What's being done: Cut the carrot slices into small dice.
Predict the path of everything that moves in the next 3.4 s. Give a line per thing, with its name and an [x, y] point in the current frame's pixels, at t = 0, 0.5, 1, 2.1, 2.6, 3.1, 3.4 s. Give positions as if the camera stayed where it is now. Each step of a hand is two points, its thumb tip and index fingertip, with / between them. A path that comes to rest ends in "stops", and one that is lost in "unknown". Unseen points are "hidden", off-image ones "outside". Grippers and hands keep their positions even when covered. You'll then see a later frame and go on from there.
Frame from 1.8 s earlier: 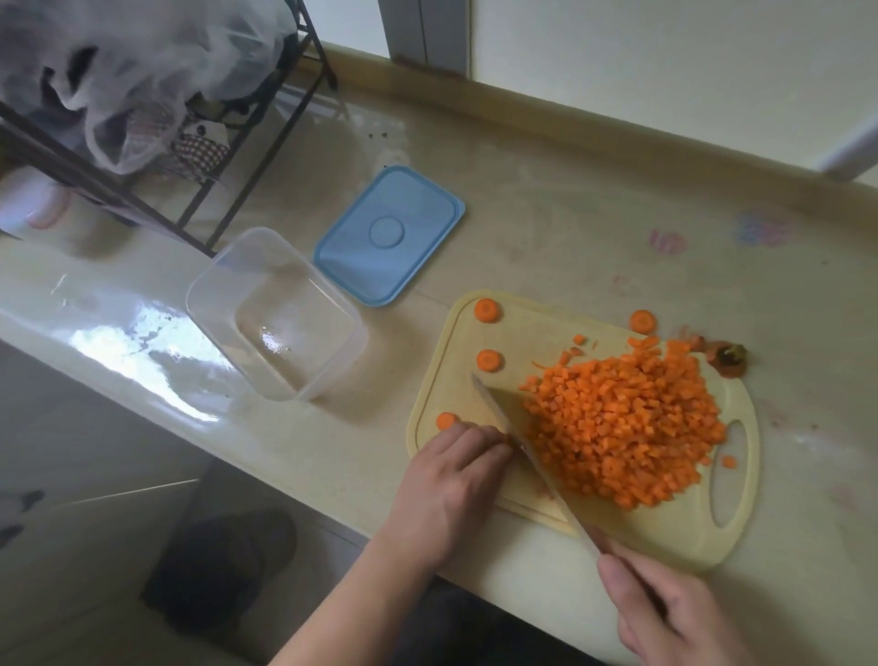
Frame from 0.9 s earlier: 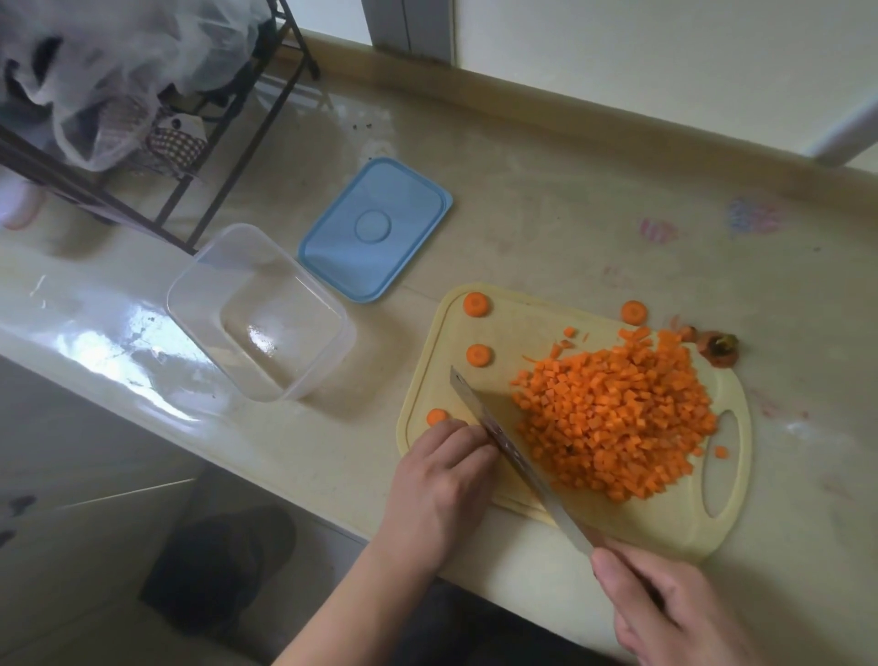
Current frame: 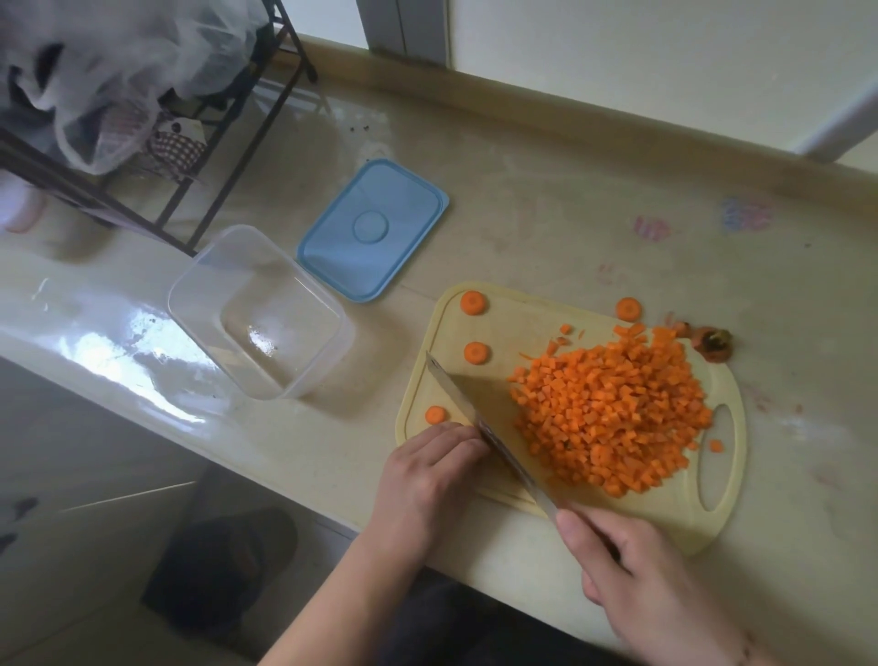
steel cleaver knife: [505, 450] [570, 459] [554, 459] [567, 502] [551, 501] [553, 511] [553, 524]
bunch of carrot strips: [480, 435] [481, 435] [487, 437] [520, 441] [501, 425] [550, 437] hidden
left hand: [477, 450]/[484, 445] [478, 429]/[485, 413] [477, 443]/[484, 438] [517, 446]/[513, 437] [483, 425]/[508, 411] [528, 430]/[551, 420] [543, 425]/[532, 425]
right hand: [556, 519]/[556, 559] [656, 550]/[634, 584] [632, 540]/[591, 478] [620, 549]/[605, 489] [622, 560]/[610, 493] [610, 562]/[593, 506] [606, 571]/[593, 528]

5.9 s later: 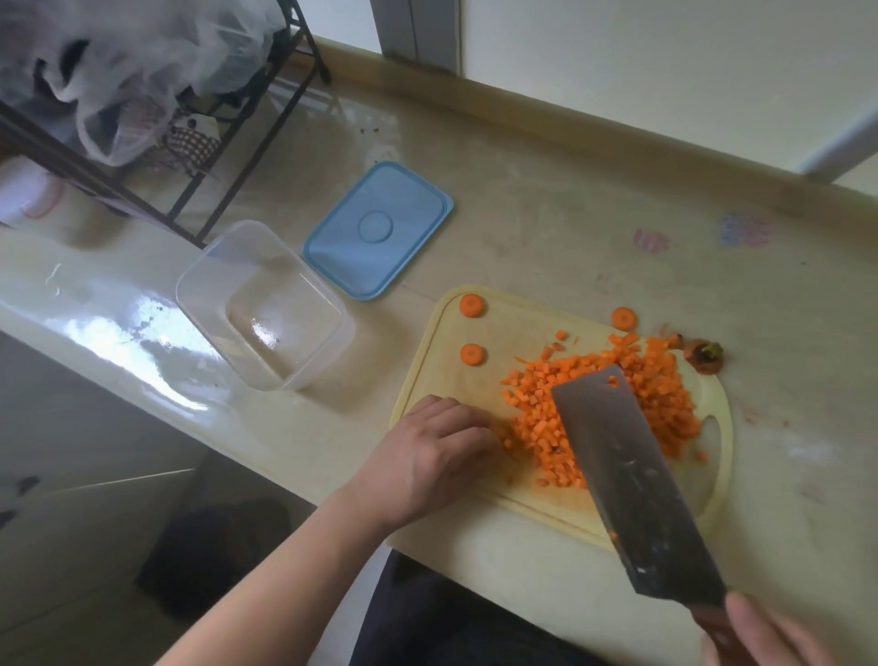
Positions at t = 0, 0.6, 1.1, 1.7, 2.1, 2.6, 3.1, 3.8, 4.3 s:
steel cleaver knife: hidden hidden [571, 487] [523, 473] [534, 473] [529, 494] [525, 459] [505, 461] [572, 432]
bunch of carrot strips: hidden hidden [468, 439] [484, 444] [492, 444] [489, 443] [485, 442] hidden hidden

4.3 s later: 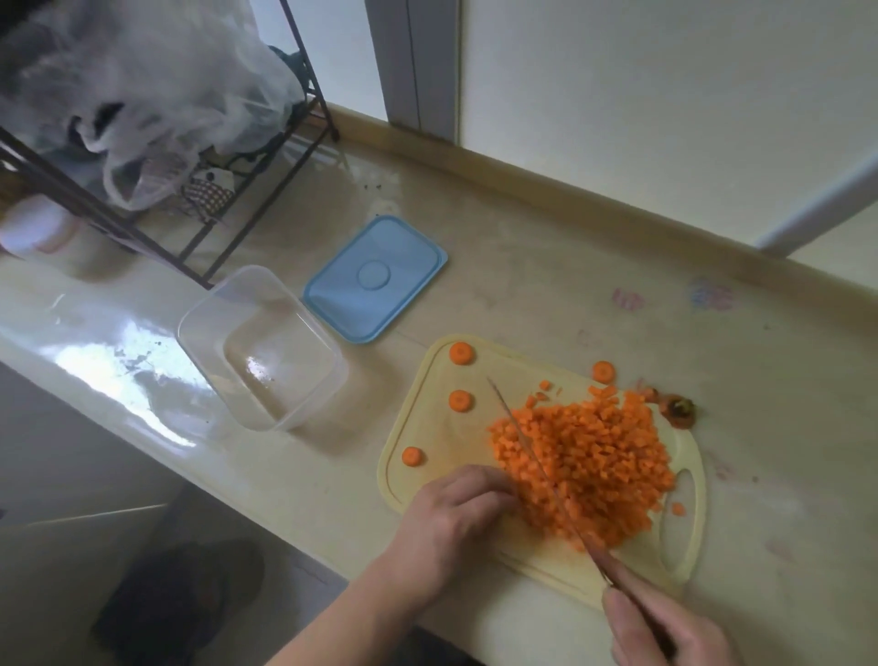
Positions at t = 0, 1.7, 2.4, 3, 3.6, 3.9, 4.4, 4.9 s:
steel cleaver knife: [551, 483] [513, 504] [512, 499] [524, 493] [501, 494] [502, 508] [497, 500] [498, 511]
round carrot slice: [461, 401] [461, 401] [461, 401] [468, 467] [469, 471] [471, 474] hidden hidden
left hand: [496, 496]/[509, 501] [469, 490]/[448, 483] [403, 470]/[409, 441] [467, 492]/[471, 478] [474, 482]/[469, 467] [472, 484]/[471, 477] [475, 491]/[478, 479] [469, 487]/[469, 480]
right hand: [585, 609]/[573, 564] [541, 588]/[546, 574] [563, 577]/[535, 567] [568, 573]/[545, 559] [549, 580]/[528, 532] [555, 609]/[523, 549] [532, 572]/[506, 547] [539, 589]/[514, 542]

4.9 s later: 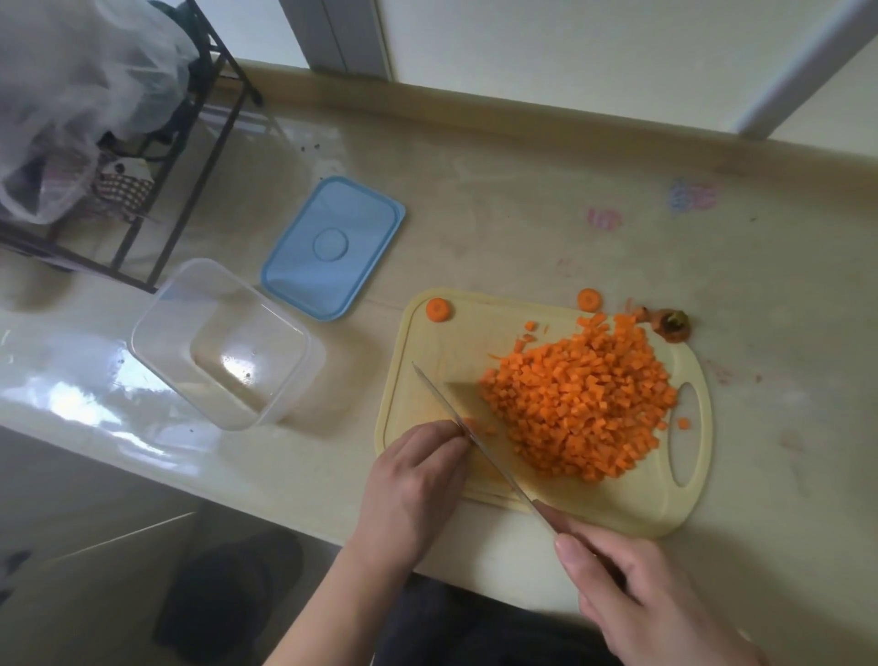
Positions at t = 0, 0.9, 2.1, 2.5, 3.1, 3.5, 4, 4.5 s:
steel cleaver knife: [497, 464] [498, 465] [487, 498] [494, 536] [607, 482] [554, 449] [541, 448] [547, 444]
left hand: [467, 444]/[468, 436] [464, 445]/[467, 437] [474, 432]/[480, 432] [457, 438]/[481, 417] [446, 418]/[449, 400] [460, 441]/[474, 419] [460, 438]/[468, 431] [441, 408]/[435, 400]
right hand: [548, 533]/[518, 491] [556, 532]/[517, 495] [561, 595]/[537, 527] [573, 629]/[547, 543] [665, 604]/[637, 555] [628, 536]/[579, 499] [629, 567]/[566, 509] [652, 566]/[575, 487]

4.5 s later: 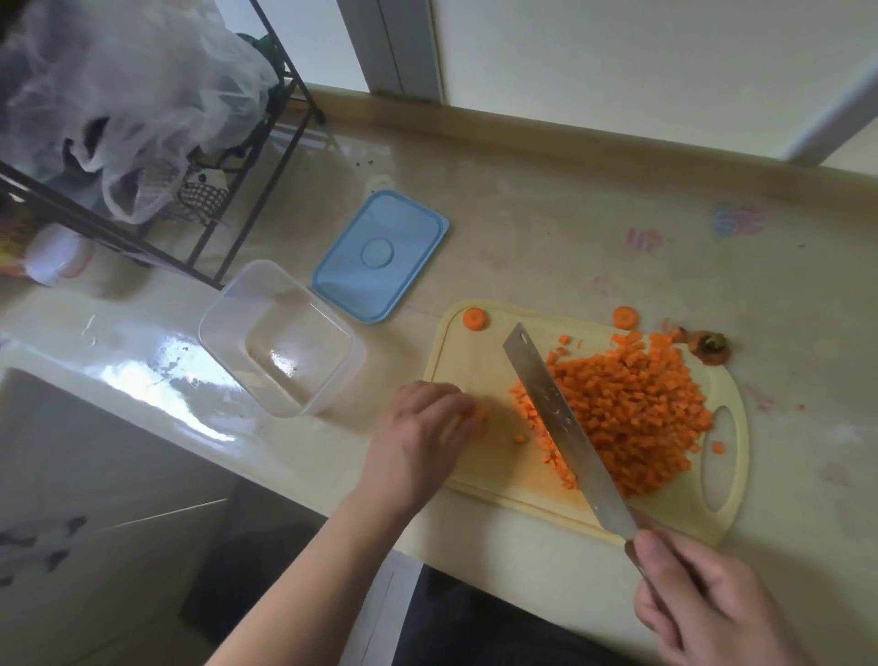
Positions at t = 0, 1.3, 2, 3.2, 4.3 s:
steel cleaver knife: [576, 448] [518, 456] [507, 456] [504, 430] [528, 437]
left hand: [472, 413]/[468, 404] [485, 438]/[478, 424] [482, 439]/[481, 435] [477, 440]/[474, 434] [490, 426]/[489, 420]
right hand: [674, 567]/[601, 493] [570, 540]/[539, 497] [562, 533]/[528, 529] [558, 496]/[546, 543] [573, 495]/[554, 518]

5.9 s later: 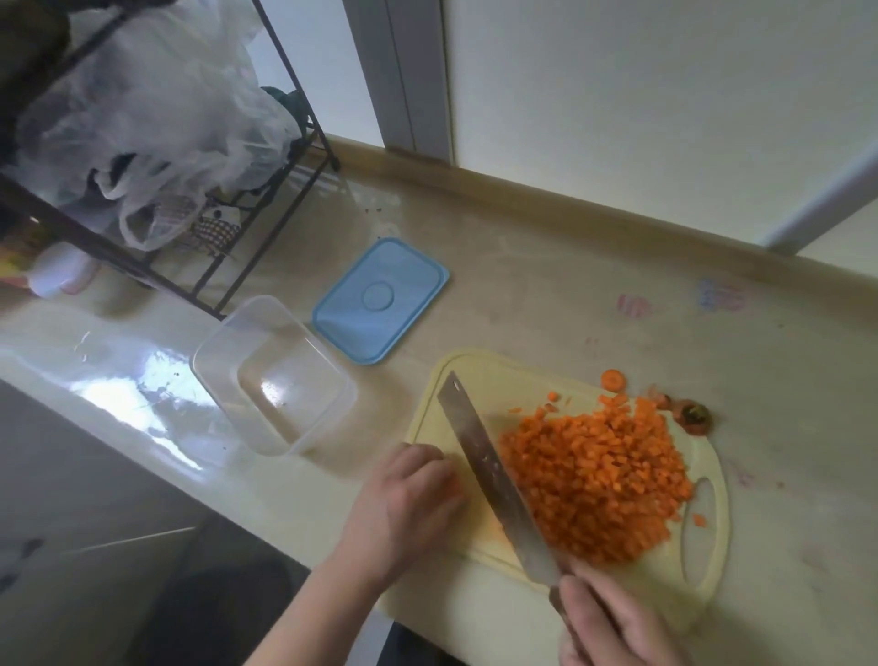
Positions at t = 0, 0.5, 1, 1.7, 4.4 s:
steel cleaver knife: [506, 494] [481, 489] [474, 483] [467, 492] hidden
right hand: [561, 579]/[549, 571] [523, 569]/[505, 527] [519, 545]/[492, 542] [513, 574]/[480, 546] unknown

